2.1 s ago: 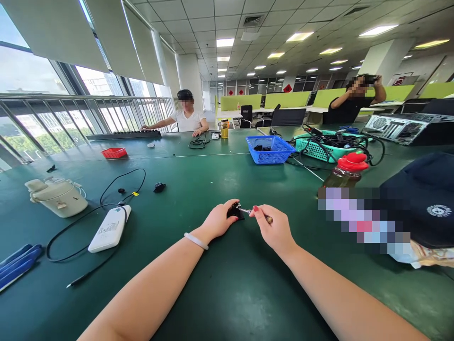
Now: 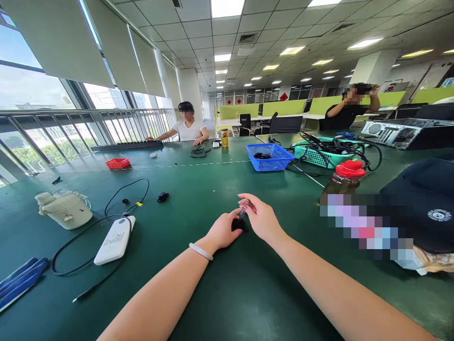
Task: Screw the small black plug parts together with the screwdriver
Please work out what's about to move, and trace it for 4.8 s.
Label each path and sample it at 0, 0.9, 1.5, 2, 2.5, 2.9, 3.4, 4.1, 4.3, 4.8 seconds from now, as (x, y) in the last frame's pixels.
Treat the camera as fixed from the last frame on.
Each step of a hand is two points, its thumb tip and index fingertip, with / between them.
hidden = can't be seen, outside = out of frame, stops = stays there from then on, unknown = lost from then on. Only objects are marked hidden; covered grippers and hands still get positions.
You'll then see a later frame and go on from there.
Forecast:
small screwdriver: (243, 210) (249, 213) (255, 211) (254, 215) (257, 215) (251, 214) (253, 212) (252, 217) (249, 218) (245, 218)
right hand: (246, 204)/(238, 197) (254, 210)/(245, 200) (260, 209)/(255, 199) (258, 212)/(253, 205) (262, 212)/(255, 204) (253, 212)/(247, 203) (255, 208)/(253, 200) (258, 216)/(250, 203) (252, 218)/(242, 207) (248, 219)/(236, 207)

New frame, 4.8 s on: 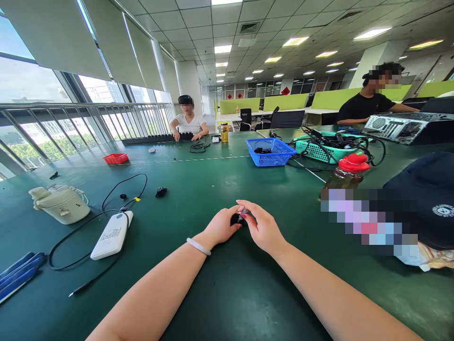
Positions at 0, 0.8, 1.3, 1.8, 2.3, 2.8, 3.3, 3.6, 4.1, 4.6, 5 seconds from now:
small screwdriver: (243, 213) (243, 213) (242, 213) (243, 213) (243, 213) (243, 213) (248, 210) (247, 209) (245, 208) (250, 209) (254, 202)
left hand: (239, 226)/(244, 213) (240, 225)/(244, 213) (239, 225)/(243, 215) (239, 226)/(243, 215) (238, 226)/(243, 215) (239, 226)/(243, 214) (239, 226)/(245, 209) (239, 226)/(244, 207) (240, 226)/(246, 210) (238, 219)/(243, 204) (224, 212)/(228, 205)
right hand: (246, 214)/(235, 202) (245, 215)/(236, 203) (245, 215)/(236, 203) (246, 215)/(236, 203) (247, 215)/(236, 202) (246, 214)/(235, 202) (253, 212)/(244, 201) (251, 208)/(242, 197) (247, 210)/(240, 199) (256, 212)/(248, 202) (261, 203)/(256, 192)

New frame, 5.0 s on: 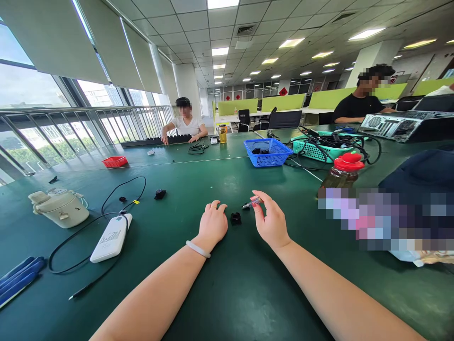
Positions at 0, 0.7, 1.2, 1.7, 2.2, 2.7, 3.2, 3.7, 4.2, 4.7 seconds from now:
left hand: (222, 213)/(227, 206) (235, 214)/(235, 206) (239, 219)/(237, 204) (239, 220)/(239, 209) (236, 218)/(237, 208) (238, 219)/(237, 208) (230, 216)/(237, 208) (226, 218)/(236, 209) (223, 215)/(231, 208) (176, 212)/(184, 202)
right hand: (257, 203)/(252, 192) (261, 200)/(256, 195) (254, 205)/(250, 201) (256, 204)/(253, 198) (256, 203)/(253, 198) (256, 204)/(252, 199) (256, 203)/(253, 198) (261, 202)/(255, 194) (257, 205)/(249, 194) (257, 205)/(248, 196)

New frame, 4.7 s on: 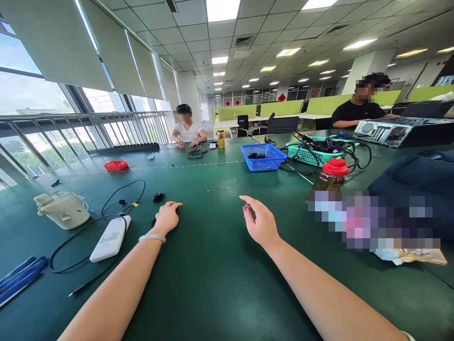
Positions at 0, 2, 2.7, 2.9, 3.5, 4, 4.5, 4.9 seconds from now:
left hand: (173, 215)/(181, 205) (147, 208)/(148, 210) (152, 209)/(149, 209) (152, 209)/(149, 209) (153, 209)/(150, 209) (154, 208)/(151, 209) (155, 210)/(152, 209) (152, 212)/(152, 208)

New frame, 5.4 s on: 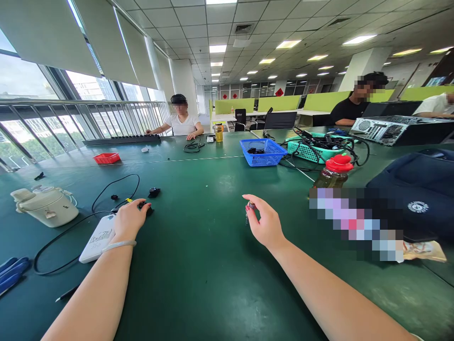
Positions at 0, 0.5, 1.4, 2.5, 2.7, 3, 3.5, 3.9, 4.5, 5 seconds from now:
small black plug cover: hidden (138, 203) hidden hidden hidden hidden hidden hidden (146, 198) (148, 201)
left hand: (147, 203)/(144, 201) (140, 204)/(143, 198) (145, 204)/(151, 203) (143, 208)/(151, 203) (142, 209)/(151, 202) (145, 210)/(151, 201) (141, 209)/(135, 209) (138, 217)/(136, 215) (143, 203)/(144, 204) (141, 209)/(144, 194)

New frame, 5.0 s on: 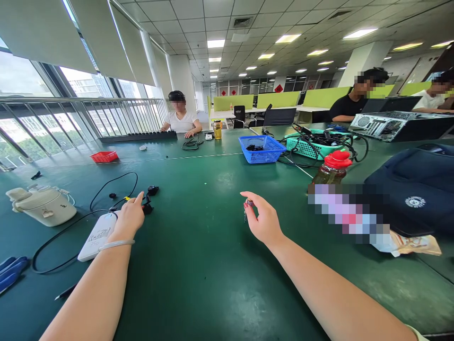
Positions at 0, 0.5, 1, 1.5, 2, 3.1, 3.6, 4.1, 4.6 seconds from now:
small screwdriver: (247, 207) (247, 207) (248, 206) (248, 201) (248, 203) (252, 209) (248, 212) (234, 227) (233, 229)
black plug body: (147, 208) (148, 208) (149, 207) (153, 201) (232, 209) (230, 212) stops
left hand: (139, 207)/(142, 192) (140, 215)/(153, 201) (144, 211)/(150, 198) (154, 202)/(154, 194) (232, 214)/(235, 199) (231, 215)/(233, 203) (233, 215)/(233, 204) (230, 216)/(234, 207) (228, 215)/(235, 207)
right hand: (248, 204)/(240, 195) (248, 204)/(240, 195) (248, 204)/(240, 195) (246, 204)/(241, 192) (243, 203)/(244, 207) (256, 199)/(253, 213) (245, 204)/(246, 216) (225, 230)/(236, 238) (222, 235)/(232, 238)

